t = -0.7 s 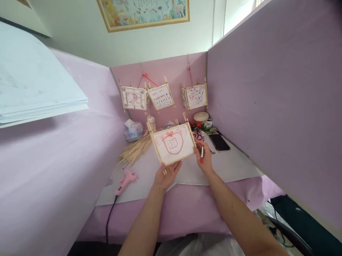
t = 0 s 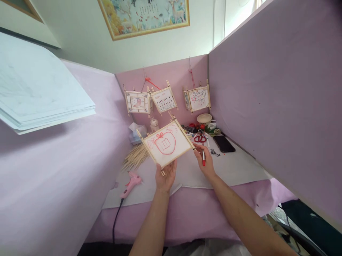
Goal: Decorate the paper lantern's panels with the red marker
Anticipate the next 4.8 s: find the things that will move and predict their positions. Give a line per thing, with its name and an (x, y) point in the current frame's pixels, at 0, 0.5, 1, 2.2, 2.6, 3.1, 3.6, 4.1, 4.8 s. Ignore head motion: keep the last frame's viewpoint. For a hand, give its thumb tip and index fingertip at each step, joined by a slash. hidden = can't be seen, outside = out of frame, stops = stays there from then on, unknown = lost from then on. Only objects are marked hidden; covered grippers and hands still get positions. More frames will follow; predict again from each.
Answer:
paper lantern with red pouch drawing: (166, 143) (163, 145) (163, 145) (158, 152) (160, 152) (162, 155) (165, 156) stops
red marker: (204, 156) (201, 154) (202, 148) (200, 154) (204, 152) (204, 159) (193, 162) (196, 161) (205, 158)
left hand: (158, 162)/(161, 153) (159, 163)/(166, 156) (168, 163)/(175, 157) (171, 172)/(174, 167) (169, 171)/(173, 165) (175, 173)/(178, 167) (177, 174)/(182, 168) (176, 174)/(182, 168) (177, 175)/(184, 172)
right hand: (196, 152)/(196, 147) (193, 148)/(191, 145) (193, 142)/(191, 139) (191, 147)/(190, 144) (195, 147)/(197, 141) (195, 152)/(193, 148) (184, 158)/(186, 158) (186, 156)/(189, 158) (195, 153)/(197, 152)

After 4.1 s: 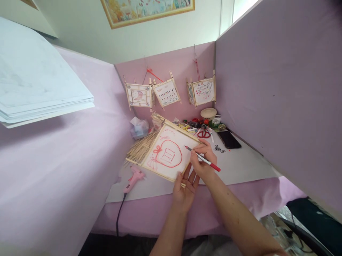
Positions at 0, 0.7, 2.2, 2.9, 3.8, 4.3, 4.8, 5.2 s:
red marker: (203, 159) (212, 155) (215, 151) (214, 160) (210, 156) (212, 160) stops
right hand: (192, 153)/(195, 155) (201, 149)/(204, 148) (207, 146)/(204, 145) (203, 155)/(202, 153) (201, 151)/(200, 148) (201, 155)/(200, 154) (199, 156)/(197, 156) (201, 155)/(199, 156)

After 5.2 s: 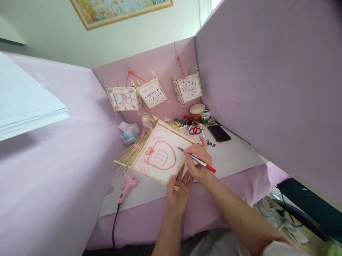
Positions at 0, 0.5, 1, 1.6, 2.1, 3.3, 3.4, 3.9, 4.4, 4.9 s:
paper lantern with red pouch drawing: (159, 153) (160, 153) (160, 153) (161, 153) (161, 154) (157, 160) (157, 160) (158, 155) (162, 156) (162, 156)
red marker: (197, 160) (194, 157) (194, 158) (196, 156) (194, 160) (189, 167) (189, 167) (187, 164) (187, 164) (184, 164)
left hand: (174, 174)/(177, 165) (174, 174)/(179, 165) (174, 174)/(178, 166) (174, 174)/(178, 164) (175, 174)/(178, 165) (176, 179)/(178, 171) (176, 179)/(179, 170) (176, 172)/(181, 161) (180, 174)/(186, 163) (181, 174)/(184, 163)
right hand: (188, 155)/(186, 156) (185, 153)/(183, 154) (185, 154)/(182, 155) (188, 152)/(185, 150) (185, 155)/(184, 155) (179, 162)/(176, 163) (179, 161)/(176, 162) (179, 159)/(175, 159) (181, 160)/(177, 157) (177, 158)/(174, 159)

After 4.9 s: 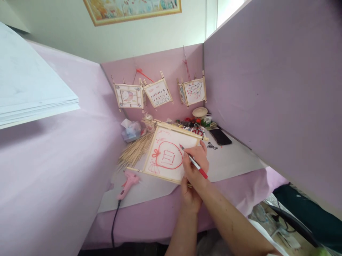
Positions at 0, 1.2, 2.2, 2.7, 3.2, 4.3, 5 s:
paper lantern with red pouch drawing: (168, 154) (170, 153) (170, 153) (170, 153) (170, 153) (177, 150) (172, 149)
red marker: (193, 161) (198, 163) (196, 162) (196, 161) (201, 163) (218, 150) (209, 144)
right hand: (186, 155)/(184, 156) (185, 169)/(182, 166) (210, 175)/(211, 169) (203, 177)/(206, 169) (190, 172)/(187, 166) (202, 146)/(205, 145) (198, 141)/(199, 143)

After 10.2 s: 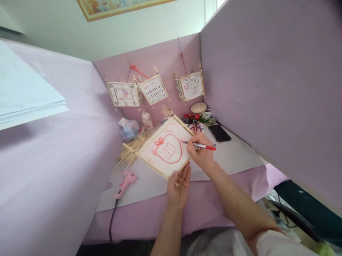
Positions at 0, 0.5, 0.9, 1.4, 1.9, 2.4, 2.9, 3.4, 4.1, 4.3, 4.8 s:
red marker: (199, 145) (200, 146) (204, 150) (202, 149) (201, 149) (201, 147) (200, 148) (201, 147) (217, 147) (213, 147) (207, 146)
right hand: (189, 142)/(190, 146) (190, 143)/(191, 146) (192, 147)/(194, 149) (190, 146)/(192, 148) (190, 146)/(192, 150) (190, 144)/(192, 147) (190, 145)/(192, 149) (191, 144)/(193, 148) (202, 143)/(203, 145) (198, 143)/(199, 145) (196, 141)/(197, 142)

